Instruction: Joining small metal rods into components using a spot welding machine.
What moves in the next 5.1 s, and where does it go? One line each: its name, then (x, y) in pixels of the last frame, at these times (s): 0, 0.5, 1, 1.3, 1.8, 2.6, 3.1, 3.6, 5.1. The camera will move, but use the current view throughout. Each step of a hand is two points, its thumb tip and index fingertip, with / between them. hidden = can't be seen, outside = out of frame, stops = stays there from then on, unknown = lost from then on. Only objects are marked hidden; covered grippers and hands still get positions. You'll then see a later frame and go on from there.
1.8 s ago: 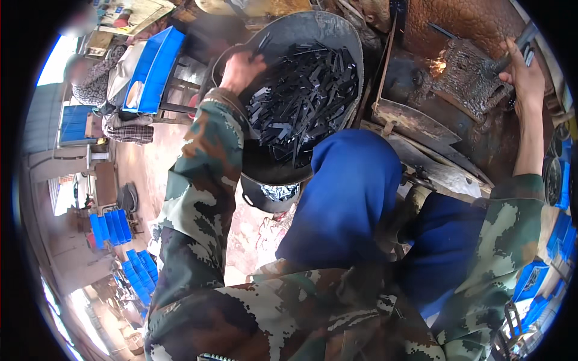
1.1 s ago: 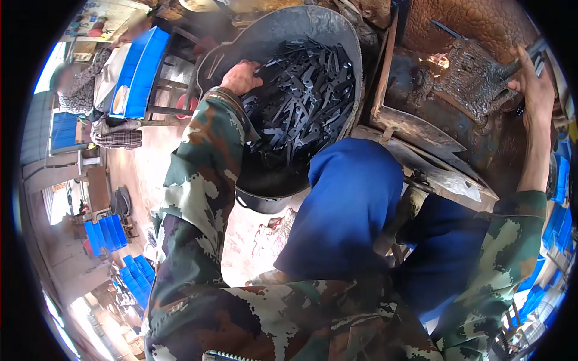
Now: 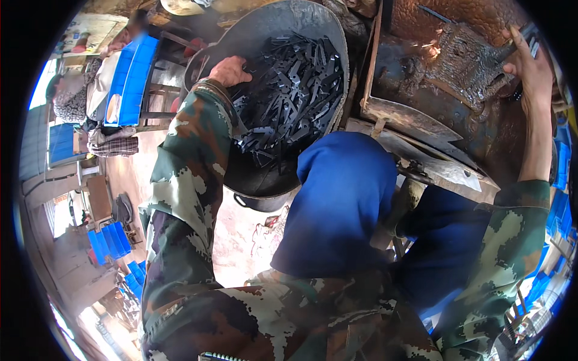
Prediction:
bunch of shiny-edged metal parts: (534, 48) (531, 45) (529, 44) (530, 44) (528, 44) (527, 42) (527, 43) (521, 40) (531, 48)
flat metal plier half: hidden hidden hidden hidden (268, 64) (263, 62) (261, 61) (488, 31) (517, 47)
left hand: (249, 78)/(245, 64) (230, 82)/(225, 73) (233, 107)/(234, 98) (255, 100)/(267, 91) (261, 76)/(268, 67) (255, 86)/(240, 82) (260, 70)/(261, 74) (480, 38)/(481, 56) (510, 59)/(506, 44)

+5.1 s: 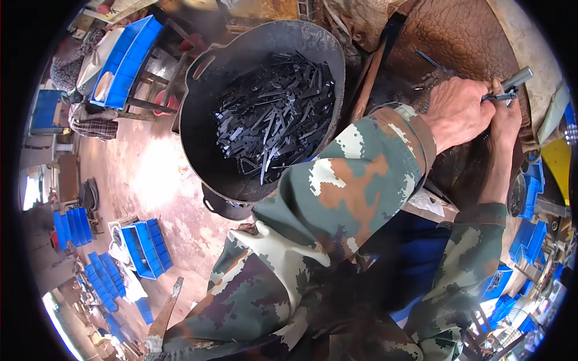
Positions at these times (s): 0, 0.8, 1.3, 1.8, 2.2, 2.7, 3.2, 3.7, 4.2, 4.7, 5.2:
rusty hinged clamp with lever handle: (486, 96) (475, 120) (430, 182) (431, 187) (431, 187) (431, 187) (431, 187) (431, 187) (433, 182) (457, 168) (476, 109)
bunch of shiny-edged metal parts: (510, 96) (508, 124) (498, 146) (487, 168) (498, 150) (500, 158) (511, 176) (507, 189) (492, 195) (474, 201) (516, 104)
flat metal plier half: (430, 60) hidden hidden (438, 121) (481, 129) (475, 145) (490, 157) (490, 192) hidden hidden hidden
flat metal plier half: (495, 97) (484, 82) (457, 89) (430, 103) (469, 108) (434, 89) (432, 115) (432, 121) (428, 111) hidden hidden
bunch of dark metal blanks: hidden hidden hidden hidden hidden hidden hidden (445, 99) (430, 83) (449, 63) (470, 66)
left hand: (485, 106)/(485, 93) (483, 97)/(471, 85) (457, 102)/(444, 101) (425, 110)/(419, 109) (473, 126)/(466, 131) (428, 97)/(423, 103) (426, 116)/(429, 115) (434, 102)/(426, 98) (416, 85)/(408, 87) (437, 73)/(429, 77) (459, 76)/(452, 73)
right hand: (496, 82)/(494, 79) (489, 108)/(488, 105) (430, 211)/(425, 194) (476, 160)/(470, 155) (489, 136)/(487, 130) (492, 142)/(487, 139) (513, 160)/(502, 154) (516, 175)/(506, 171) (431, 210)/(436, 194) (449, 187)/(461, 172) (498, 86)/(498, 85)

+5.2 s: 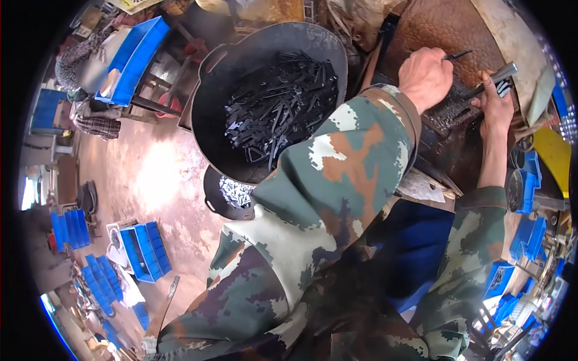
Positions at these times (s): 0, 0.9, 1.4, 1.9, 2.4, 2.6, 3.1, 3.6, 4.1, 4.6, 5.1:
rusty hinged clamp with lever handle: (467, 97) (466, 88) (466, 87) (466, 88) (466, 87) (465, 87) (465, 88) (464, 88) (463, 87) (462, 88) (459, 88)
bunch of shiny-edged metal parts: (502, 88) (498, 80) (496, 77) (495, 80) (495, 79) (496, 79) (495, 81) (494, 81) (493, 80) (491, 80) hidden
flat metal plier half: hidden hidden hidden hidden hidden hidden hidden hidden hidden (330, 56) (348, 78)
bunch of dark metal blanks: (457, 56) (332, 66) (286, 80) hidden hidden hidden (265, 76) (267, 104) (277, 86) (311, 56) (331, 76)
left hand: (448, 65)/(442, 63) (393, 25)/(388, 30) (287, 89)/(283, 79) (274, 78)/(272, 76) (263, 87)/(264, 85) (267, 100)/(262, 90) (264, 87)/(274, 83) (273, 116)/(273, 112) (281, 98)/(286, 96) (321, 68)/(326, 71) (339, 89)/(340, 94)

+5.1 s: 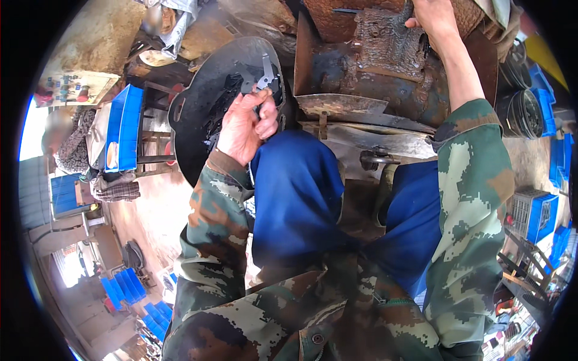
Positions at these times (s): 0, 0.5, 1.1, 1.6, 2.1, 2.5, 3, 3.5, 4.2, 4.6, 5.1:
rusty hinged clamp with lever handle: (400, 23) (400, 22) (401, 23) (416, 25) (420, 16) (406, 22) (401, 21) (403, 23) (409, 123) (401, 128) (402, 124)
bunch of shiny-edged metal parts: hidden hidden hidden outside outside outside outside outside (424, 84) (411, 142) (438, 71)
flat metal plier half: (346, 11) hidden hidden (354, 11) (359, 11) hidden hidden hidden hidden (389, 67) (389, 67)
flat metal plier half: (266, 78) hidden hidden outside hidden hidden hidden hidden hidden hidden hidden
bunch of dark metal blanks: (248, 85) (296, 48) (353, 16) outside outside outside outside outside (372, 27) (373, 49) (368, 32)
left hand: (262, 92)/(266, 95) outside/(354, 11) outside/(365, 18) outside/(398, 20) outside/(407, 20) outside/(361, 10) outside/(353, 9) outside/(367, 1) (370, 40)/(363, 39) (366, 61)/(363, 58) (367, 44)/(361, 43)
right hand: outside outside outside outside outside outside outside outside (410, 136)/(404, 116) (408, 147)/(394, 129) (426, 78)/(417, 73)

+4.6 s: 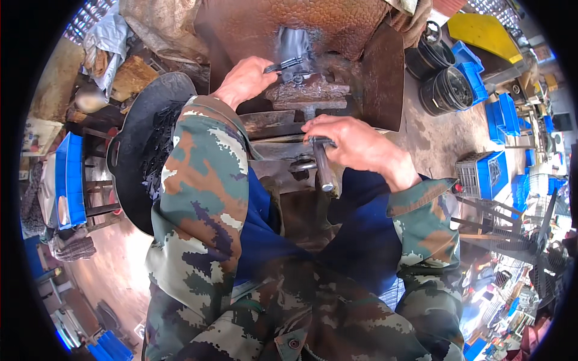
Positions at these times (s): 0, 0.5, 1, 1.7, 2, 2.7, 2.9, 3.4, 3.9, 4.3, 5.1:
rusty hinged clamp with lever handle: (313, 132) (313, 128) (313, 128) (313, 128) (313, 128) (313, 128) (313, 128) (313, 128) (313, 128) (313, 128) (323, 97)
bunch of shiny-edged metal parts: (325, 142) (340, 71) (363, 74) (371, 66) (378, 51) (373, 58) (368, 60) (371, 65) (370, 82) (373, 78) (357, 27)
flat metal plier half: (298, 78) (298, 78) (298, 78) (296, 79) (328, 43) (346, 60) (339, 60) (341, 59) (359, 84) hidden hidden
flat metal plier half: hidden hidden hidden hidden hidden hidden (293, 71) (295, 74) (296, 76) (292, 75) (273, 52)
bunch of dark metal blanks: (282, 65) (276, 49) (275, 66) (279, 59) (298, 40) (281, 45) (286, 65) (288, 69) (291, 69) (272, 51) (252, 28)
left hand: (276, 77)/(274, 75) (275, 61)/(270, 62) (271, 75)/(264, 75) (274, 71)/(268, 68) (300, 59)/(301, 65) (277, 57)/(282, 58) (279, 73)/(280, 77) (281, 78)/(285, 79) (281, 73)/(281, 70) (266, 59)/(263, 61) (250, 41)/(251, 48)
right hand: (323, 147)/(306, 134) (328, 80)/(321, 78) (344, 76)/(340, 77) (355, 69)/(348, 67) (357, 47)/(350, 46) (354, 48)/(341, 51) (349, 54)/(336, 56) (362, 52)/(348, 55) (371, 53)/(362, 59) (352, 82)/(348, 80) (317, 116)/(318, 94)

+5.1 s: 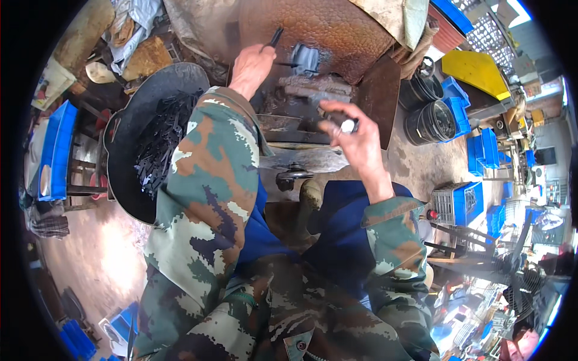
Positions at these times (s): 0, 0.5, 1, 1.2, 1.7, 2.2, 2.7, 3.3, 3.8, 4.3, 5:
rusty hinged clamp with lever handle: (329, 112) (331, 56) (332, 48) (335, 48) (337, 46) (339, 47) (341, 44) (337, 48) (333, 50) (327, 49) (327, 48)
bunch of shiny-edged metal parts: (368, 56) (363, 33) (361, 25) (363, 26) (361, 25) (361, 25) (361, 25) (360, 25) (357, 25) (351, 26) (352, 25)
flat metal plier half: (287, 65) (277, 44) (286, 43) (287, 43) (286, 44) (286, 43) (287, 43) (285, 44) (282, 44) hidden hidden
bunch of dark metal blanks: (274, 39) (313, 34) (320, 35) (322, 38) (321, 38) (322, 38) (323, 36) (323, 38) (320, 39) (313, 41) (311, 40)
left hand: (270, 50)/(267, 57) (309, 43)/(305, 48) (311, 47)/(309, 54) (314, 51)/(310, 56) (315, 49)/(309, 58) (316, 49)/(312, 56) (316, 48)/(312, 56) (316, 50)/(311, 52) (314, 50)/(308, 52) (310, 45)/(297, 42) (309, 42)/(295, 39)
right hand: (323, 128)/(326, 108) (337, 29)/(336, 33) (339, 22)/(338, 28) (341, 23)/(338, 23) (342, 23)/(338, 23) (342, 22)/(338, 21) (340, 22)/(339, 22) (341, 24)/(338, 24) (333, 22)/(338, 29) (331, 18)/(337, 24) (331, 18)/(337, 22)

